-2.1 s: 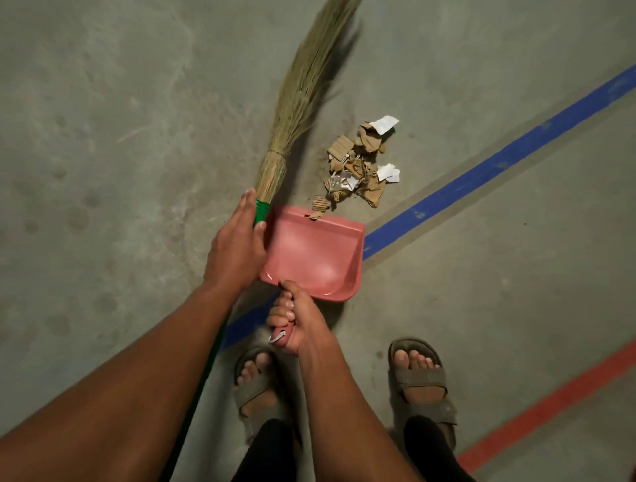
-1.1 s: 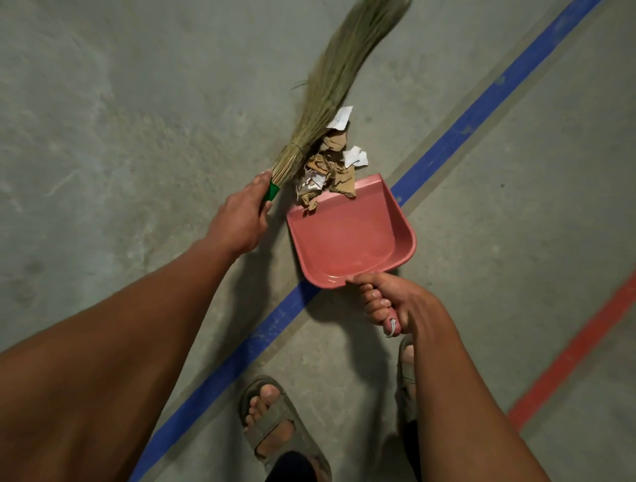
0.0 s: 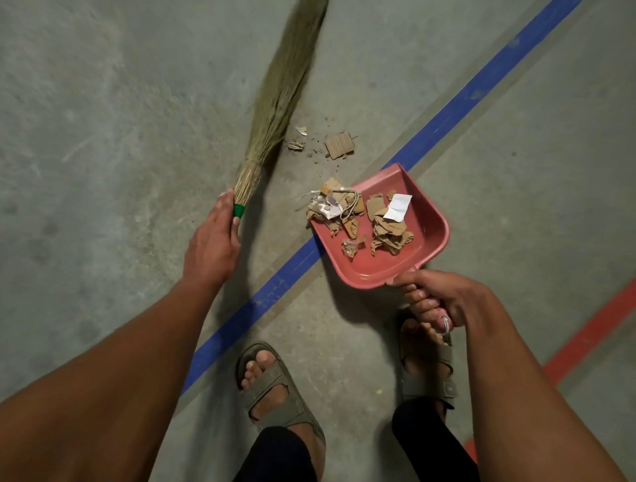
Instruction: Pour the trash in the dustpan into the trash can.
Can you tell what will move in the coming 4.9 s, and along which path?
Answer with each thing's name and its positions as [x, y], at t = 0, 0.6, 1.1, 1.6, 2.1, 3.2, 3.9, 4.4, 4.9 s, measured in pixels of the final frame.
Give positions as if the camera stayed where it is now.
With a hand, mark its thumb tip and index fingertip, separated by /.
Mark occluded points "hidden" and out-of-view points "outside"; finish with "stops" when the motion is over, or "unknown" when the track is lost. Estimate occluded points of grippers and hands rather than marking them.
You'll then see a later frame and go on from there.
grass broom with green handle: [240, 201] [290, 252] [292, 223] [311, 238] [305, 244] [299, 290] [473, 416] outside outside
red plastic dustpan: [382, 229] [399, 229] [429, 258] [435, 246] [429, 263] [463, 317] [596, 393] outside hidden
pile of cardboard and paper scraps: [363, 217] [382, 227] [410, 252] [419, 238] [415, 264] [457, 322] [584, 399] outside hidden
left hand: [237, 217]/[228, 186] [267, 279]/[284, 242] [292, 242]/[282, 212] [302, 250]/[306, 223] [299, 261]/[302, 225] [290, 305]/[294, 270] [456, 430]/[475, 385] outside unknown
right hand: [394, 285]/[417, 287] [403, 285]/[429, 286] [438, 313]/[471, 317] [441, 288]/[469, 293] [441, 320]/[470, 323] [465, 378]/[496, 388] [547, 447]/outside outside unknown

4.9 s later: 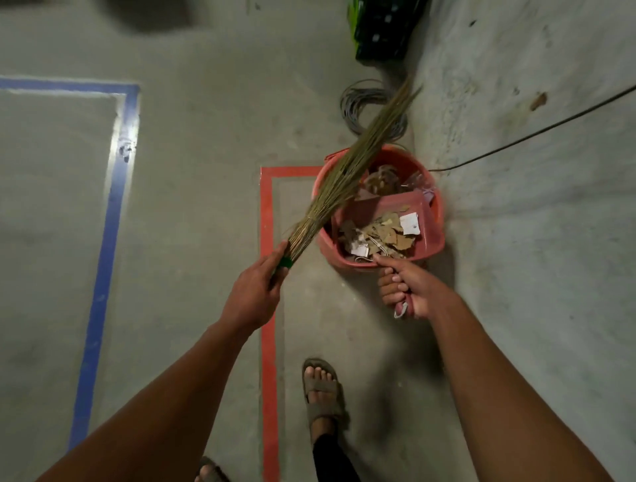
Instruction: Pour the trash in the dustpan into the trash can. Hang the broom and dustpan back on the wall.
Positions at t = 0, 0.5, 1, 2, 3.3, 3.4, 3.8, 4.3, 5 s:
grass broom with green handle: [291, 255] [332, 210] [324, 198] [331, 191] [291, 228] [288, 225] [301, 247] [370, 419] hidden
red plastic dustpan: [390, 229] [435, 188] [421, 174] [398, 184] [435, 214] [438, 212] [446, 276] outside hidden
pile of cardboard and paper scraps: [382, 237] [386, 209] [369, 216] stops
left hand: [284, 268]/[284, 237] [324, 221]/[323, 195] [317, 208]/[315, 182] [326, 200]/[324, 177] [280, 235]/[293, 212] [275, 235]/[289, 211] [287, 265]/[305, 228] [351, 458]/[370, 403] unknown
right hand: [372, 259]/[392, 272] [433, 227]/[445, 227] [433, 212]/[443, 226] [410, 232]/[414, 233] [409, 277]/[421, 284] [404, 286]/[404, 292] [375, 319]/[385, 347] outside unknown

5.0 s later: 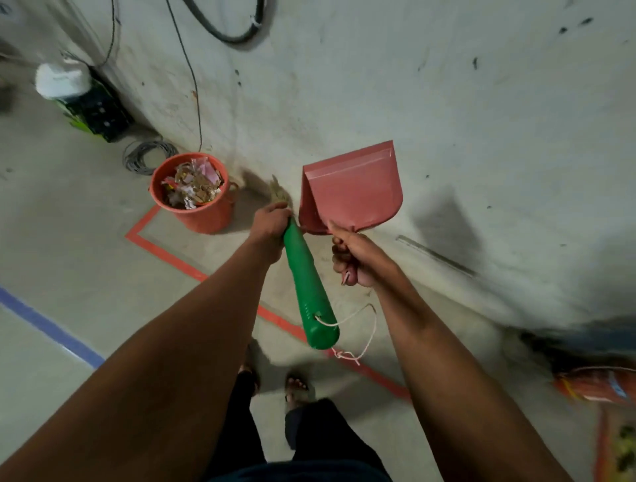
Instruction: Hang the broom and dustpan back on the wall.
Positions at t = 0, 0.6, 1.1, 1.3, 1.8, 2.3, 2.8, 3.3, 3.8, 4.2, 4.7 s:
grass broom with green handle: [287, 219] [322, 213] [318, 255] [287, 310] [294, 361] [349, 396] [345, 422] [346, 446] outside outside outside
red plastic dustpan: [351, 190] [473, 163] [561, 87] [579, 118] [561, 181] [584, 212] outside outside outside outside outside
left hand: [292, 219]/[291, 210] [325, 209]/[328, 201] [315, 235]/[326, 229] [322, 208]/[321, 209] outside/[558, 38] outside/[633, 122] [555, 232]/[511, 234] [577, 293]/[545, 299] [523, 297]/[501, 323] outside/[577, 399] unknown
right hand: [327, 224]/[342, 243] [384, 238]/[384, 237] [317, 246]/[329, 221] [328, 237]/[338, 223] [344, 253]/[361, 251] [397, 276]/[402, 278] [569, 240]/[534, 215] [616, 235]/[562, 211] outside/[591, 268] outside/[600, 375] outside

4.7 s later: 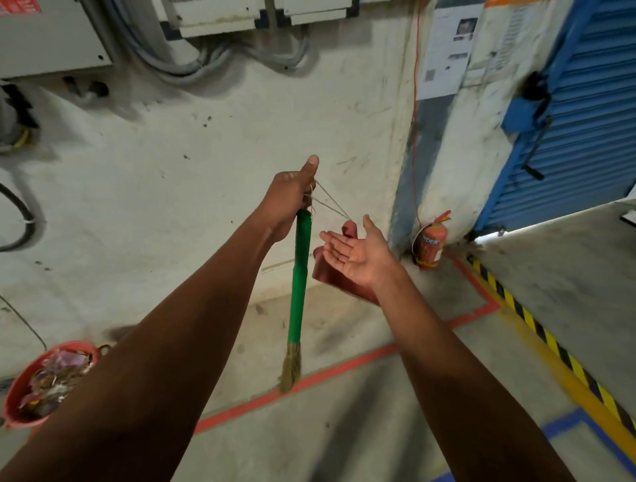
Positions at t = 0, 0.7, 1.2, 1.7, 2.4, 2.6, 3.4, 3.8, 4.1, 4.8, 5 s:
grass broom with green handle: [294, 343] [451, 293] [451, 229] [498, 167] [561, 127] [560, 108] [557, 38] [550, 19] [541, 23] outside [550, 24]
red plastic dustpan: [345, 279] [484, 229] [502, 174] [556, 132] [633, 56] [629, 45] [606, 9] outside outside [573, 0] outside
left hand: [317, 160]/[298, 188] [483, 105]/[470, 132] [523, 70]/[513, 89] [551, 32]/[548, 41] outside outside outside outside outside outside outside
right hand: [362, 217]/[327, 237] [469, 140]/[462, 140] [509, 96]/[506, 99] [551, 40]/[548, 46] outside outside outside outside outside outside outside

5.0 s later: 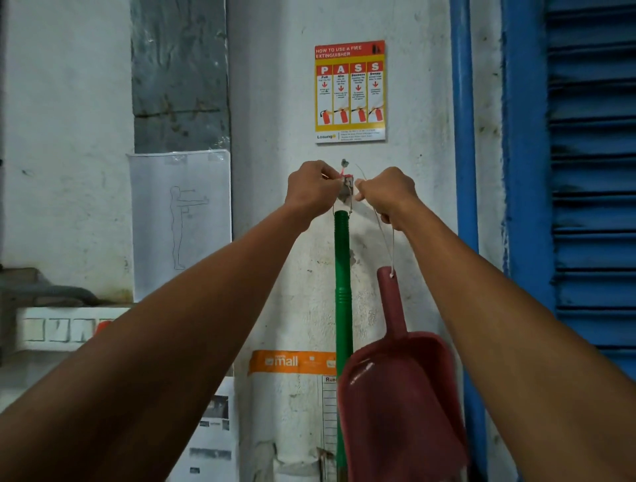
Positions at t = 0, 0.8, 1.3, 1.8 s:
grass broom with green handle: [342, 462] [339, 477] stops
red plastic dustpan: [402, 412] [400, 466] [346, 395] [345, 390]
left hand: [338, 183]/[342, 180] [356, 282]/[368, 283] [330, 247]/[332, 256] [335, 257]/[335, 267]
right hand: [357, 181]/[366, 193] [350, 154]/[341, 172] [344, 163]/[330, 165] [359, 183]/[349, 185]

